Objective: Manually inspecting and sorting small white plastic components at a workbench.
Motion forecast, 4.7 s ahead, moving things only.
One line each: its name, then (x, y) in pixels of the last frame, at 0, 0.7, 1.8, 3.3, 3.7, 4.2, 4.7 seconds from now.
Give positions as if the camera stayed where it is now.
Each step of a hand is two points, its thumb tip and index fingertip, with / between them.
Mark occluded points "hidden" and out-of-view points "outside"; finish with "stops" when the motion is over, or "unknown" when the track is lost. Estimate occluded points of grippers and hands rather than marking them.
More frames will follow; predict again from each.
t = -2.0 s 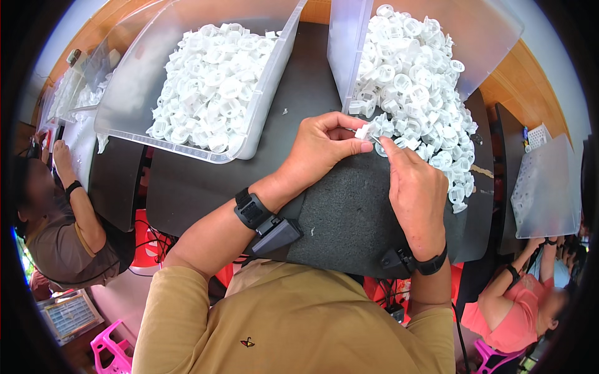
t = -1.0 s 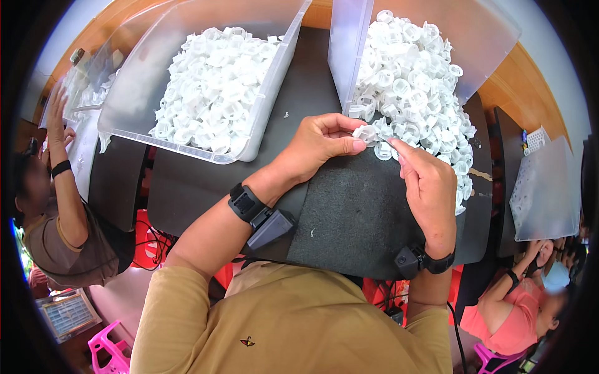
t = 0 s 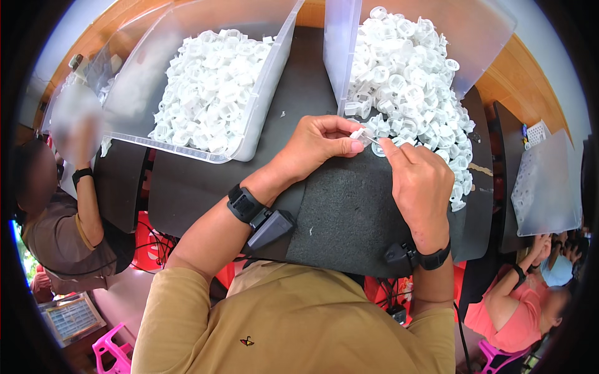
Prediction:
thin metal trimming tool: (373, 140) (378, 139) (392, 151) (411, 138) (402, 135) (402, 137) (395, 134)
small white plastic cap: hidden hidden (387, 149) (384, 150) (384, 148) (382, 146) (371, 128)
left hand: (359, 146)/(360, 131) (364, 145)/(366, 129) (363, 168)/(376, 152) (380, 164)/(388, 133) (379, 162)/(382, 136) (378, 159)/(382, 135) (364, 135)/(370, 119)
right hand: (399, 158)/(389, 142) (402, 154)/(396, 140) (383, 155)/(390, 141) (395, 148)/(395, 145) (391, 147)/(391, 139) (388, 147)/(392, 141) (399, 141)/(393, 140)

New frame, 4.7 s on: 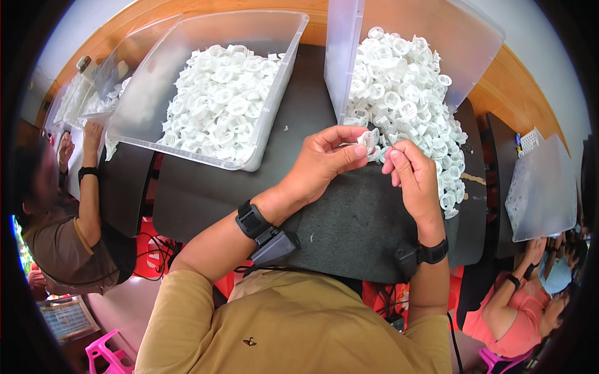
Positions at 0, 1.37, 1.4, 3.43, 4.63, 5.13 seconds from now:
thin metal trimming tool: (388, 147) (374, 150) (374, 150) (374, 149) (386, 153) (387, 145)
small white plastic cap: (367, 141) (363, 138) (363, 138) hidden (372, 162) (373, 150)
right hand: (392, 153)/(387, 153) (381, 161)/(374, 148) (381, 161)/(374, 149) (383, 163)/(375, 151) (383, 159)/(383, 152) (383, 150)/(381, 157)

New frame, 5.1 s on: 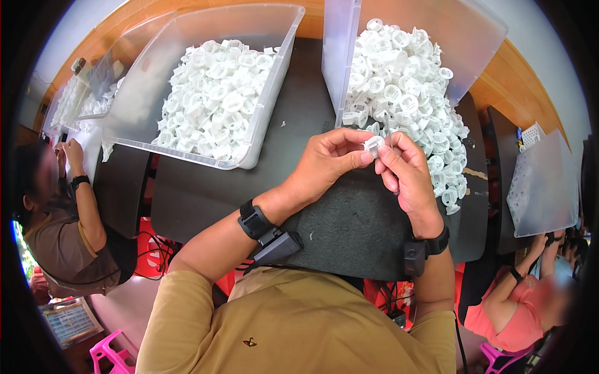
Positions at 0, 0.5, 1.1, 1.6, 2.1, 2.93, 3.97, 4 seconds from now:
thin metal trimming tool: (388, 140) (381, 143) (377, 147) stops
small white plastic cap: (374, 145) (364, 136) stops
left hand: (367, 156)/(372, 138) (357, 139)/(363, 126) (355, 142)/(359, 126) (355, 142)/(360, 127) (359, 145)/(362, 131) stops
right hand: (384, 145)/(382, 152) (392, 151)/(382, 147) (386, 157)/(377, 154) stops

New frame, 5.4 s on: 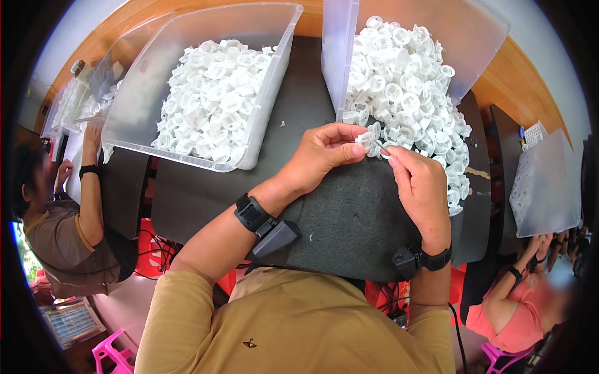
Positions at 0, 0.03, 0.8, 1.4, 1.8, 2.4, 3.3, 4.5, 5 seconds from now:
left hand: (360, 147)/(363, 133) (360, 147)/(363, 133) (363, 153)/(366, 138) (358, 143)/(364, 132) (356, 144)/(362, 133) (356, 149)/(360, 136) (360, 160)/(364, 145) (356, 143)/(358, 129) (357, 144)/(358, 130)
right hand: (396, 159)/(390, 151) (396, 158)/(390, 151) (393, 166)/(386, 151) (401, 160)/(394, 147) (399, 164)/(386, 140) (401, 170)/(384, 144) (402, 171)/(385, 153) (396, 164)/(386, 145) (392, 164)/(382, 149)

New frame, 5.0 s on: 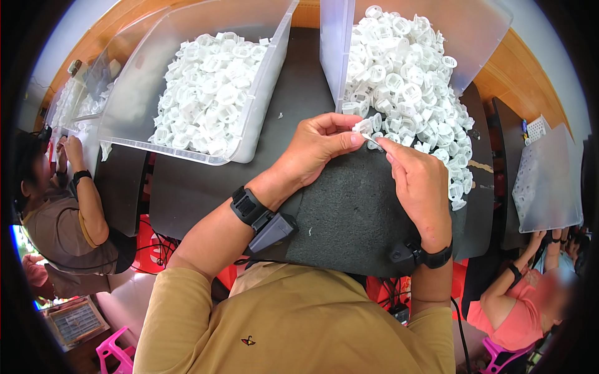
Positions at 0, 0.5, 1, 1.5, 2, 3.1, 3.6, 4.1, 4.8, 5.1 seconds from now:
thin metal trimming tool: (373, 140) (375, 141) (381, 142) (392, 132) (398, 114) (392, 134) (373, 137) (371, 138) (373, 143) (377, 153)
small white plastic cap: (363, 129) (364, 130) (362, 127) (372, 129) (378, 137) (360, 128) (361, 132) (361, 133) (364, 140) (366, 151)
left hand: (357, 136)/(358, 121) (361, 141)/(361, 123) (354, 130)/(357, 119) (358, 129)/(367, 123) (364, 137)/(371, 129) (354, 131)/(360, 120) (358, 136)/(361, 125) (359, 139)/(361, 127) (362, 150)/(363, 134) (361, 160)/(367, 146)
right hand: (393, 156)/(383, 141) (393, 156)/(383, 140) (396, 156)/(386, 145) (388, 141)/(390, 123) (392, 138)/(388, 119) (402, 146)/(391, 124) (397, 156)/(381, 135) (395, 159)/(380, 139) (395, 161)/(383, 145) (399, 169)/(385, 155)

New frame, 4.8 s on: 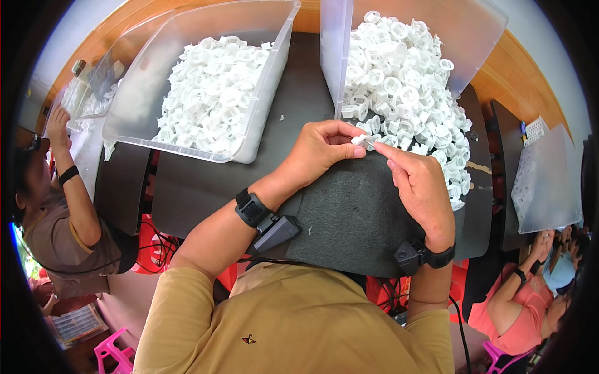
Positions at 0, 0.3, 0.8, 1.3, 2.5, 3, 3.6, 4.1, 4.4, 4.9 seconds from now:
thin metal trimming tool: (372, 144) (376, 154) (377, 147) (372, 145) (409, 148) (400, 134) (392, 137) (398, 137) (399, 124) (389, 150)
small white plastic cap: hidden hidden hidden hidden (391, 142) (381, 140) (375, 138) (377, 145) (377, 141) (367, 139)
left hand: (361, 151)/(362, 136) (360, 161)/(366, 147) (361, 151)/(362, 136) (361, 153)/(362, 138) (345, 185)/(370, 148) (375, 151)/(381, 133) (367, 147)/(372, 125) (370, 156)/(374, 127) (371, 153)/(371, 128) (360, 130)/(365, 124)
right hand: (393, 162)/(381, 146) (397, 169)/(383, 156) (400, 164)/(387, 149) (395, 164)/(383, 148) (391, 147)/(391, 138) (392, 138)/(386, 132) (383, 144)/(387, 138) (387, 142)/(386, 133) (386, 139)/(388, 140) (377, 151)/(378, 151)

